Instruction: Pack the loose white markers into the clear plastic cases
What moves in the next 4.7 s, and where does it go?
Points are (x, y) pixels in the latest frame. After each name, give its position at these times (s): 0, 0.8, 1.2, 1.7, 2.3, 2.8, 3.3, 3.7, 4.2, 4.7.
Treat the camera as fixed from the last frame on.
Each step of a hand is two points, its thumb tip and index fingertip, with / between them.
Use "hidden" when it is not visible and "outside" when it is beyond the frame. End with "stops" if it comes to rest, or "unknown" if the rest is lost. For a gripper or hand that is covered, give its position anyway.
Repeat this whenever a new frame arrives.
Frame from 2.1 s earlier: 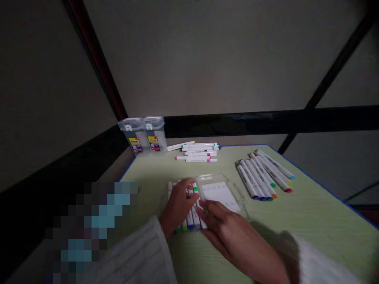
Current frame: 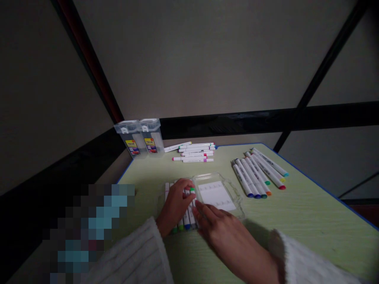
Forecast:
right hand: (205, 225)/(193, 210) (205, 223)/(195, 218) (204, 224)/(197, 222) (203, 225)/(197, 224) (203, 223)/(196, 222) (201, 223)/(198, 226) (202, 222)/(198, 227) (201, 225)/(200, 231) (201, 227)/(195, 226) (201, 229)/(194, 226)

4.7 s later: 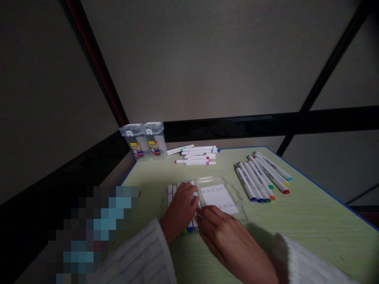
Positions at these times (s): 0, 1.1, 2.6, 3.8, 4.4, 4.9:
left hand: (196, 197)/(202, 194) (196, 198)/(204, 195) (197, 176)/(201, 173) (200, 176)/(195, 165) (199, 176)/(196, 165) (199, 176)/(195, 169)

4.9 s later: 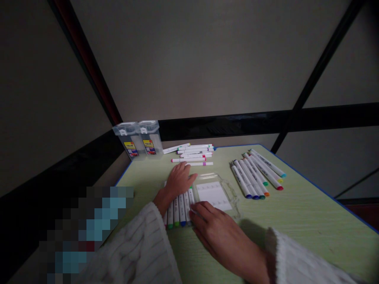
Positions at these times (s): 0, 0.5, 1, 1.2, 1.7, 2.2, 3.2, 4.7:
left hand: (195, 175)/(191, 168) (195, 175)/(191, 171) (195, 175)/(191, 171) (195, 175)/(192, 172) (195, 174)/(192, 172) (195, 175)/(192, 172) (193, 172)/(193, 174) (187, 168)/(191, 168)

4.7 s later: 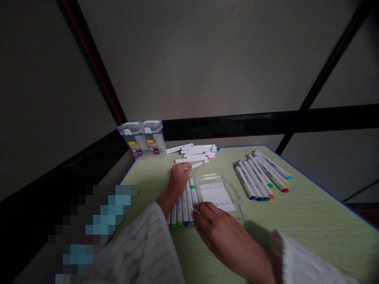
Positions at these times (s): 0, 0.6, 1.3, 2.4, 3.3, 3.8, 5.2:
white marker with purple band: (195, 166) (201, 170) (210, 177) (198, 183) (196, 188) (195, 189) (203, 198)
left hand: (190, 168)/(194, 168) (190, 177)/(192, 176) (195, 187)/(196, 184) (205, 202)/(204, 190) (201, 188)/(199, 192) (194, 180)/(193, 186) (199, 194)/(199, 180)
right hand: (202, 227)/(193, 221) (202, 227)/(192, 219) (205, 225)/(199, 192) (208, 216)/(196, 192) (211, 213)/(199, 194) (209, 214)/(195, 203) (206, 221)/(198, 209)

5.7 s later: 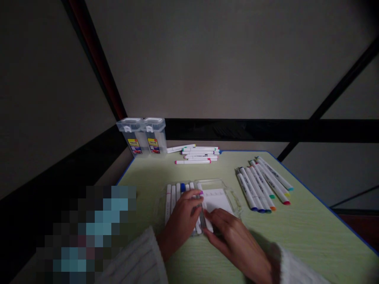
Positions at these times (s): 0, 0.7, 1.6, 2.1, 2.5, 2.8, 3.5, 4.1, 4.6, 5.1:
white marker with purple band: (205, 207) (205, 207) (200, 202) (199, 200) stops
white marker with pink ends: (193, 162) (193, 162) (193, 162) (193, 162) (193, 162) (195, 162) (193, 164) (198, 174) (198, 173) (200, 191)
left hand: (199, 208)/(209, 200) (201, 207)/(210, 203) (195, 204)/(204, 196) (195, 201)/(203, 196) (190, 177)/(194, 173) (187, 169)/(189, 160) (186, 170)/(187, 165) (187, 170)/(188, 173) (189, 170)/(188, 173) (187, 163)/(185, 172)

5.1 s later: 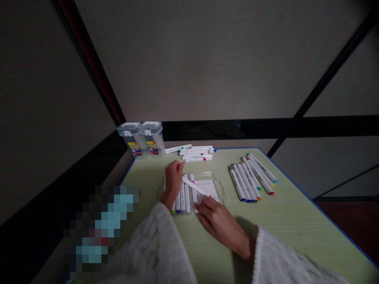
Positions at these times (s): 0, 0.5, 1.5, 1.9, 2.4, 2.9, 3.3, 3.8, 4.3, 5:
white marker with pink ends: (195, 187) (193, 190) (195, 191) (201, 190) (207, 188) (206, 184) (206, 182) (204, 183) stops
left hand: (183, 163)/(182, 170) (181, 176)/(179, 185) (178, 175)/(180, 184) (183, 177)/(185, 188) (185, 177)/(186, 189) (182, 175)/(184, 183) (184, 177)/(183, 179) (181, 175)/(180, 176) (181, 175)/(180, 175) (182, 177)/(180, 170)
right hand: (199, 215)/(193, 210) (199, 215)/(193, 210) (208, 197)/(203, 191) (215, 189)/(213, 191) (225, 182)/(222, 188) (225, 185)/(224, 183) (223, 184)/(223, 180) (218, 186)/(219, 182) (220, 185)/(221, 181) (217, 187)/(218, 183)

